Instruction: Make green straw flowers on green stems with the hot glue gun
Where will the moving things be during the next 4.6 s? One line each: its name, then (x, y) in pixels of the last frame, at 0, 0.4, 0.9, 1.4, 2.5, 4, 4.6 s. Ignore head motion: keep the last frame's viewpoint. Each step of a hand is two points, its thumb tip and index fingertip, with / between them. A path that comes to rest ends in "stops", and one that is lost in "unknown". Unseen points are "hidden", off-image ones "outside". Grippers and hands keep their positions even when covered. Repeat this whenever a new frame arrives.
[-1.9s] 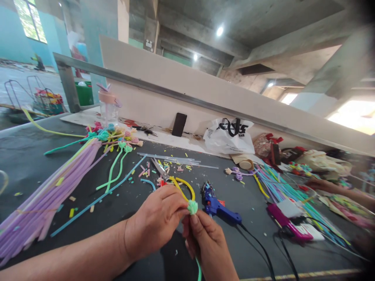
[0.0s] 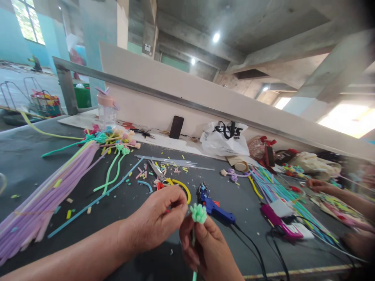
green straw flower on a green stem: (199, 214) (200, 216) (195, 209) (173, 189) (189, 218) stops
left hand: (183, 205)/(181, 217) (189, 223)/(197, 228) (180, 208)/(184, 201) (178, 197)/(181, 206) (189, 224)/(185, 237) (182, 225)/(181, 242) (177, 224)/(181, 239)
right hand: (198, 221)/(188, 237) (194, 221)/(188, 233) (192, 215)/(186, 228) (183, 222)/(180, 238) (202, 229)/(198, 224) (201, 225)/(198, 224) (200, 225)/(197, 229)

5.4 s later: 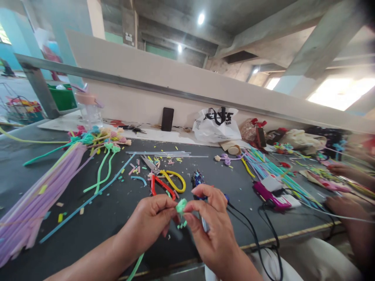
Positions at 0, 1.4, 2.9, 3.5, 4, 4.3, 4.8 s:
green straw flower on a green stem: (181, 207) (187, 253) (184, 231) (186, 245) (185, 239) (185, 242) (180, 225)
left hand: (176, 210)/(178, 220) (174, 243)/(168, 260) (183, 229)/(179, 236) (183, 240)/(180, 251) (181, 235)/(179, 250) (180, 237)/(179, 251) (180, 224)/(177, 229)
right hand: (194, 209)/(188, 211) (194, 232)/(192, 245) (199, 220)/(197, 234) (192, 230)/(192, 241) (201, 234)/(190, 243) (196, 233)/(191, 244) (198, 207)/(192, 212)

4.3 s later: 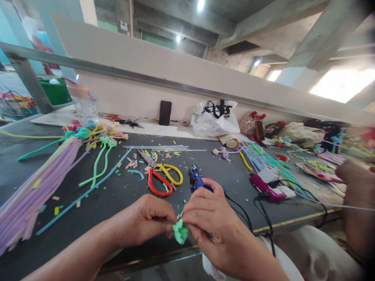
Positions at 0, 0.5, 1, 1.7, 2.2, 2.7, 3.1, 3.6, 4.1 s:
green straw flower on a green stem: (180, 231) (175, 216) (182, 199) (177, 205) (176, 232) (176, 229) (175, 214) (172, 194) (176, 199)
left hand: (176, 227)/(175, 240) (175, 214)/(173, 219) (183, 201)/(180, 201) (177, 206)/(176, 209) (175, 229)/(174, 233) (175, 228)/(174, 233) (174, 213)/(170, 219) (172, 197)/(166, 204) (174, 200)/(167, 205)
right hand: (191, 222)/(186, 233) (193, 198)/(187, 202) (192, 197)/(189, 199) (185, 200)/(183, 205) (181, 230)/(180, 227) (186, 218)/(183, 224) (186, 205)/(182, 209) (191, 203)/(180, 201) (191, 201)/(182, 210)

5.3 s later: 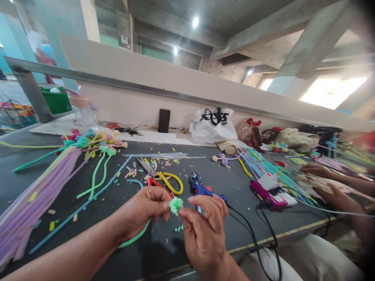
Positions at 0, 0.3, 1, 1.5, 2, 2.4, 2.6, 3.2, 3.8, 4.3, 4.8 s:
green straw flower on a green stem: (176, 205) (176, 206) (178, 202) (178, 198) (175, 198) (175, 214) (177, 218) (176, 228) (180, 210) (181, 213) (183, 219)
left hand: (173, 204)/(168, 211) (174, 205)/(169, 211) (177, 203)/(174, 208) (174, 201)/(172, 211) (175, 198)/(170, 210) (177, 210)/(170, 222) (178, 214)/(171, 225) (177, 222)/(172, 236) (177, 220)/(179, 214) (175, 216)/(177, 223) (175, 217)/(177, 225)
right hand: (190, 211)/(182, 214) (188, 210)/(179, 218) (187, 209)/(184, 207) (187, 204)/(181, 204) (196, 209)/(190, 198) (191, 212)/(185, 211) (185, 217)/(183, 213) (187, 217)/(185, 220) (192, 210)/(191, 216) (191, 207)/(187, 212) (188, 215)/(190, 219)

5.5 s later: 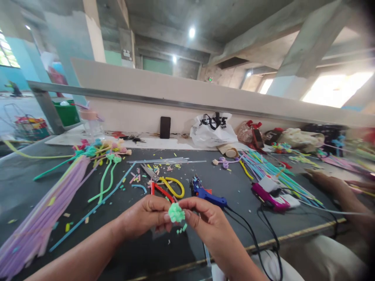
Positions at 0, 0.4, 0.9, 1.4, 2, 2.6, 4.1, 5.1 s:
green straw flower on a green stem: (176, 213) (110, 262) hidden hidden outside outside outside outside
left hand: (177, 215)/(172, 231) (98, 269)/outside unknown
right hand: (181, 211)/(176, 208) (144, 264)/(145, 236) unknown

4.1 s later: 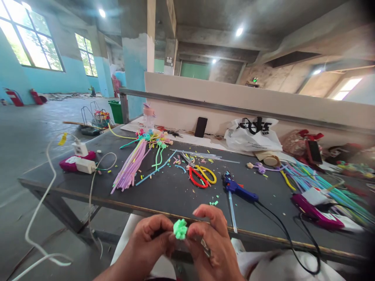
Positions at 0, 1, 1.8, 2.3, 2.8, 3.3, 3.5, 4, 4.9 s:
green straw flower on a green stem: (180, 229) (182, 225) (184, 221) (183, 222) (185, 224) (183, 226) (185, 226) (188, 225) (187, 227)
left hand: (179, 234)/(173, 246) (177, 229)/(173, 240) (175, 228)/(178, 237) (172, 228)/(177, 233) (175, 230)/(183, 230) (179, 234)/(181, 239) (182, 231)/(176, 242) (185, 229)/(179, 244) (179, 233)/(182, 244)
right hand: (193, 232)/(189, 238) (195, 232)/(191, 234) (196, 230)/(194, 230) (193, 230)/(193, 227) (195, 228)/(192, 230) (197, 225)/(190, 233) (196, 225)/(190, 232) (197, 231)/(195, 232) (196, 235)/(194, 238)

